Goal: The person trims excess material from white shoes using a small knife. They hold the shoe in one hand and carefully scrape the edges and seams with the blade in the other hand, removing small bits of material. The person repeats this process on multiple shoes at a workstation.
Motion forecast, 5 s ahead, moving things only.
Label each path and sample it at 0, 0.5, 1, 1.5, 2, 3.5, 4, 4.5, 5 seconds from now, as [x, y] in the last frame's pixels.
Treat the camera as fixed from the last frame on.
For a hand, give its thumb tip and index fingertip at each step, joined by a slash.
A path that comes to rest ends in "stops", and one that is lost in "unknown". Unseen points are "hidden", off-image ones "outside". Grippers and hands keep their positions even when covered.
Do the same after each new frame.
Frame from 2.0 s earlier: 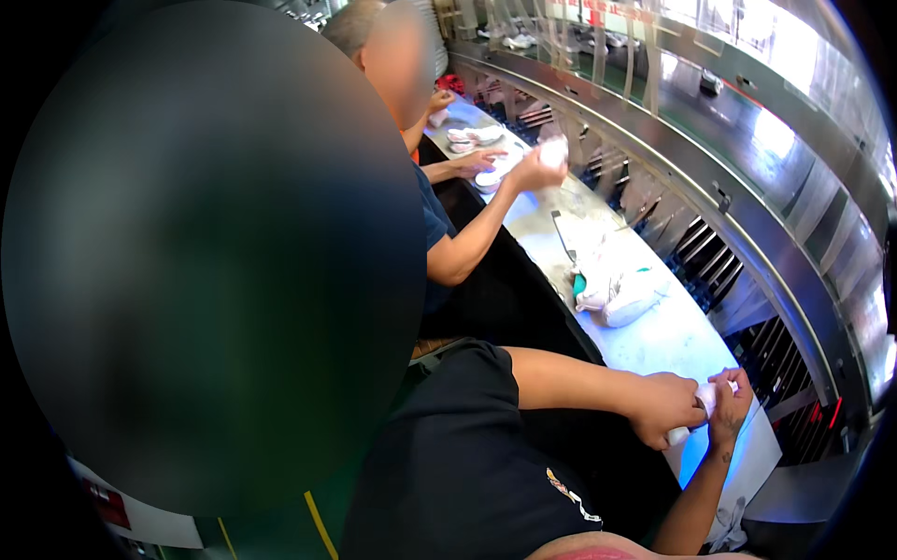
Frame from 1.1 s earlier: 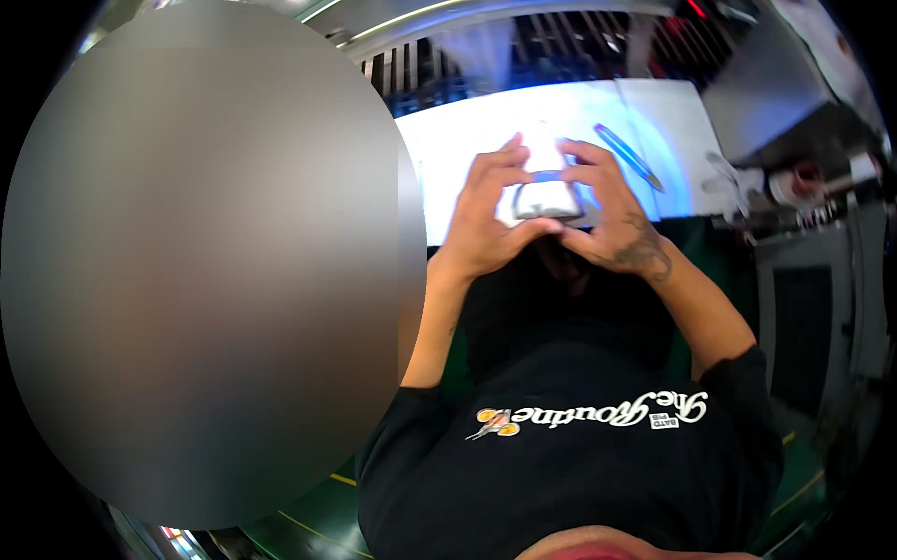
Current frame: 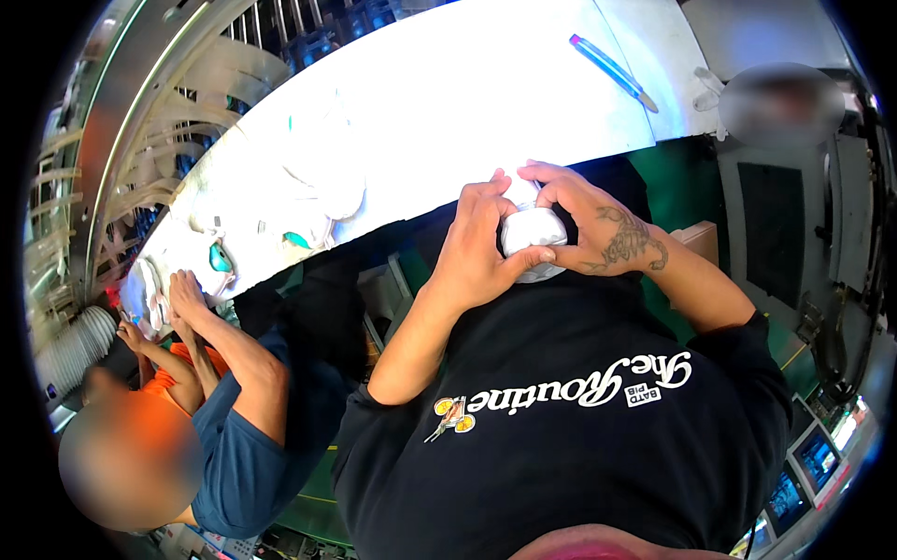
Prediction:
white shoe on a blue last: [530, 224] [527, 211] [526, 203] [559, 230] [460, 212] [461, 218] [435, 215] [428, 193] [450, 182]
left hand: [547, 258]/[515, 211] [546, 243]/[504, 209] [549, 221]/[499, 184] [575, 272]/[535, 190] [488, 252]/[424, 195] [489, 255]/[452, 202] [450, 243]/[413, 205] [435, 242]/[429, 202] [459, 240]/[454, 218]
right hand: [540, 255]/[537, 193] [542, 239]/[526, 182] [541, 234]/[522, 156] [575, 246]/[565, 184] [503, 221]/[491, 181] [496, 211]/[499, 181] [471, 214]/[469, 186] [464, 214]/[450, 137] [479, 207]/[486, 149]

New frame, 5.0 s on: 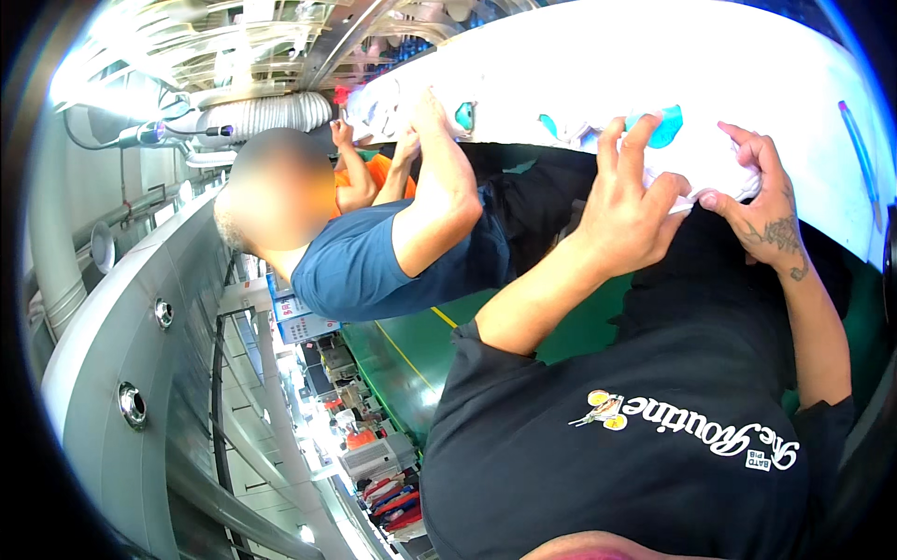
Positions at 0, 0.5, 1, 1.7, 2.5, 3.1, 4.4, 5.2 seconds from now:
white shoe on a blue last: [694, 157] [688, 158] [694, 156] [809, 178] [773, 144] [780, 161] [785, 170] [770, 177]
small blue knife: [858, 151] [858, 151] [858, 151] [852, 129] [837, 159] hidden [859, 184] hidden
left hand: [676, 210]/[682, 186] [676, 199]/[683, 138] [681, 204]/[697, 153] [778, 180]/[804, 120] [759, 181]/[779, 99] [753, 182]/[781, 128] [784, 201]/[792, 132] [772, 207]/[780, 149]
right hand: [706, 195]/[735, 150] [695, 189]/[713, 109] [695, 185]/[720, 117] [841, 136]/[852, 115] [851, 117]/[849, 141] [863, 167]/[868, 162] unknown

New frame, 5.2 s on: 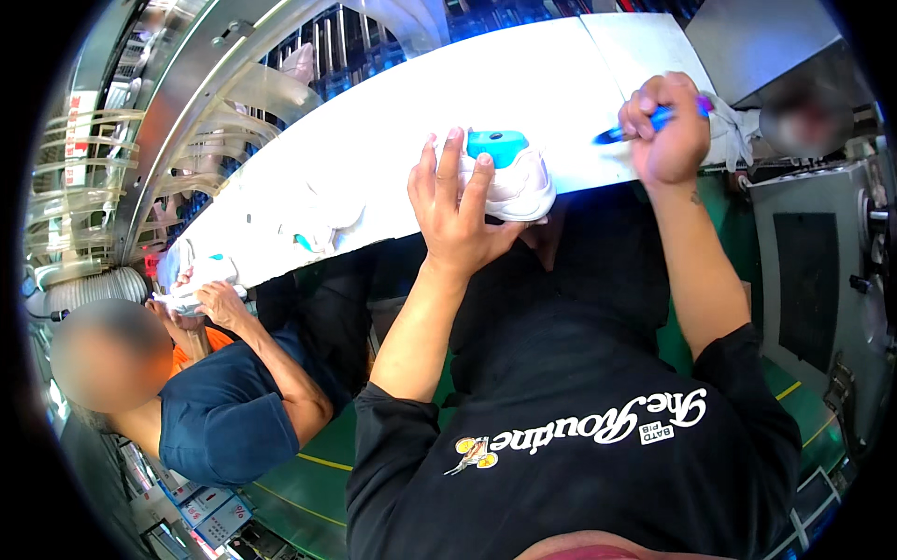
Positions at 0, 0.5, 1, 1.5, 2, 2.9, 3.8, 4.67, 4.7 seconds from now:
white shoe on a blue last: [505, 179] [427, 185] [400, 203] [475, 181] [520, 167] [485, 202] [469, 227] [528, 229] [528, 227]
small blue knife: [649, 120] [588, 107] [588, 107] [588, 107] [588, 107] [575, 101] [546, 163] [624, 204] [621, 197]
left hand: [526, 203]/[495, 149] [470, 248]/[394, 161] [442, 248]/[375, 177] [485, 217]/[458, 152] [514, 200]/[513, 150] [517, 256]/[482, 190] [495, 266]/[478, 201] [545, 277]/[549, 220] [545, 278]/[547, 221]
right hand: [660, 79]/[652, 98] [466, 260]/[403, 101] [416, 266]/[363, 168] [486, 219]/[459, 134] [509, 206]/[522, 126] [579, 120]/[592, 94] [550, 95]/[546, 138] [626, 153]/[628, 197] [626, 146]/[627, 193]

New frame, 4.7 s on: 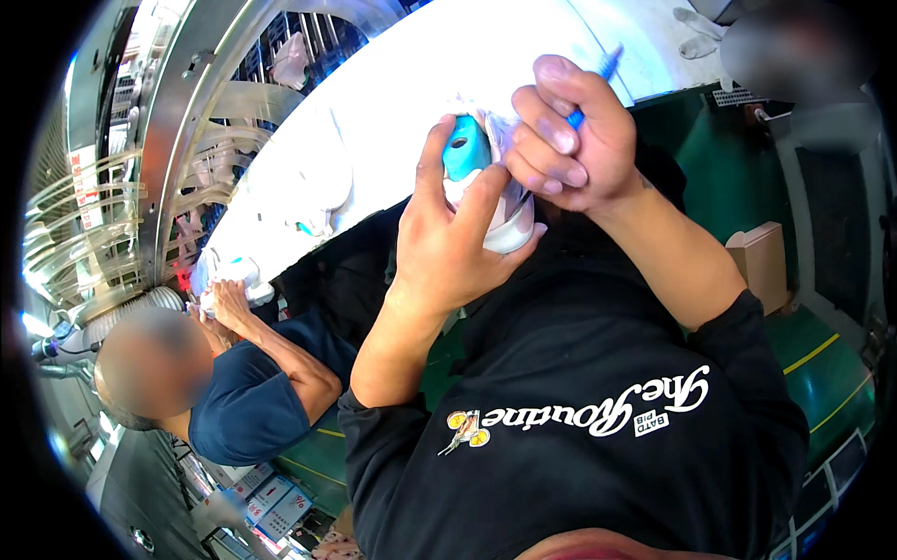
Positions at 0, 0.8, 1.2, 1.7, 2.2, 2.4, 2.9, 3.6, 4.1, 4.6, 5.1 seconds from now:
white shoe on a blue last: [491, 175] [424, 188] [416, 189] [428, 171] [465, 161] [469, 165] [478, 136] [509, 99] [564, 85] [572, 100] [582, 99]
small blue knife: [572, 123] [484, 99] [462, 88] [465, 79] [490, 55] [503, 51] [538, 22] [555, 36] [607, 8] stops
left hand: [524, 227]/[503, 165] [455, 217]/[416, 171] [451, 218]/[403, 172] [460, 207]/[429, 152] [511, 194]/[411, 99] [515, 188]/[422, 95] [512, 222]/[448, 70] [566, 148]/[463, 41] [586, 129]/[526, 50] [555, 159]/[511, 83] [555, 139]/[518, 84]
right hand: [561, 66]/[579, 117] [459, 60]/[483, 92] [429, 58]/[450, 89] [430, 42]/[458, 77] [443, 9]/[479, 52] [459, 7]/[493, 56] outside/[530, 12] outside [605, 4]/outside [601, 127]/[595, 37] [613, 121]/[629, 63]

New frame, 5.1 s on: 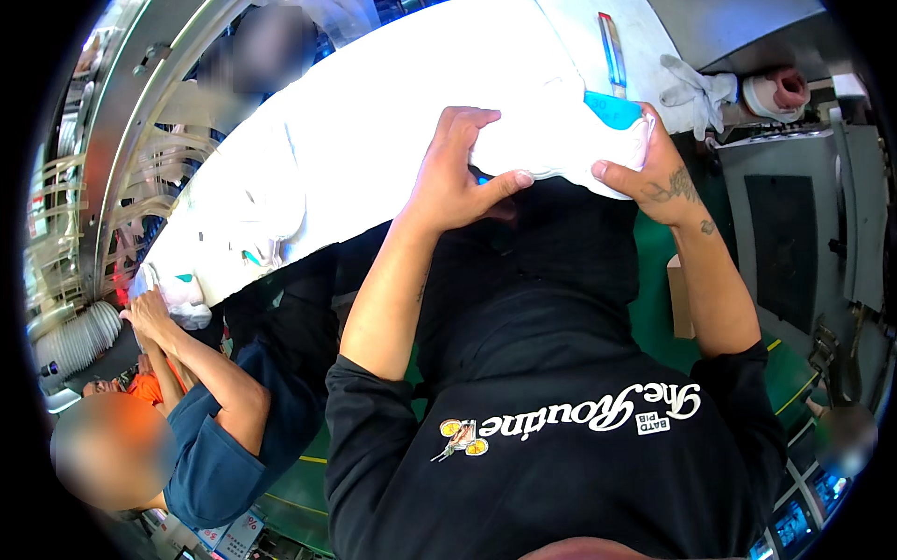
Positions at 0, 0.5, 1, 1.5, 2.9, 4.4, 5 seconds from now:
white shoe on a blue last: [561, 140] [565, 143] [563, 143] [553, 141] [436, 225] [443, 182] [447, 175]
left hand: [529, 180]/[496, 117] [520, 182]/[505, 124] [512, 168]/[494, 120] [465, 128]/[480, 100] [370, 177]/[359, 154] [363, 110]/[361, 125] [352, 112]/[351, 128]
right hand: [592, 167]/[610, 106] [596, 171]/[609, 119] [596, 185]/[616, 113] [581, 173]/[612, 120] [487, 254]/[501, 258] [434, 131]/[459, 155] [484, 143]/[467, 141]

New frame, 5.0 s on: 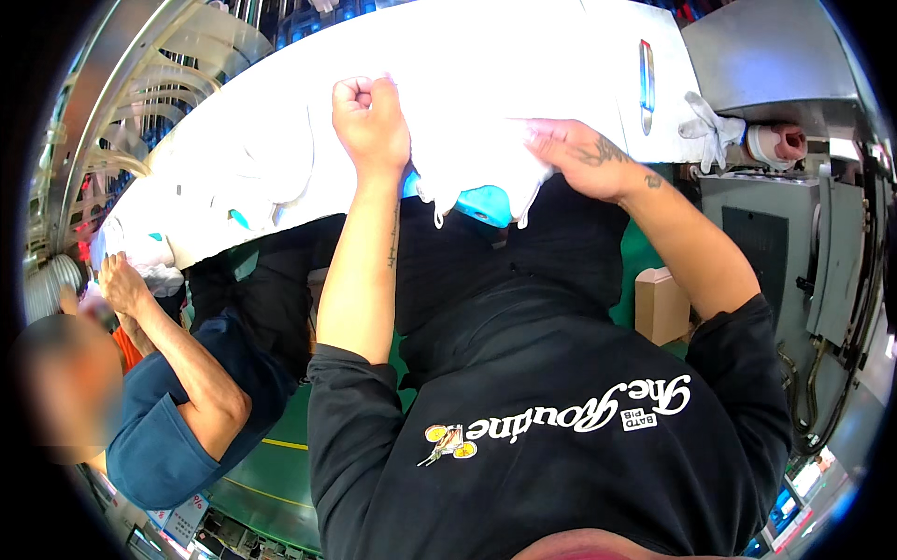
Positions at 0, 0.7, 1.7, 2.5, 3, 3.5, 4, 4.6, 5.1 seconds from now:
white shoe on a blue last: [474, 161] [471, 154] [472, 150] [487, 149] [480, 131] hidden hidden hidden hidden
white shoe on a teal last: outside outside outside outside outside outside outside [332, 46] [356, 123]
left hand: [383, 77]/[378, 93] [379, 71]/[377, 86] [376, 75]/[374, 86] [402, 78]/[380, 83] [420, 57]/[409, 72] [431, 140]/[414, 132] [429, 114]/[409, 104] outside [302, 94]/[298, 83]
right hand: [523, 137]/[499, 131] [544, 160]/[532, 132] [531, 142]/[529, 115] [478, 97]/[476, 107] [512, 179]/[522, 113] unknown

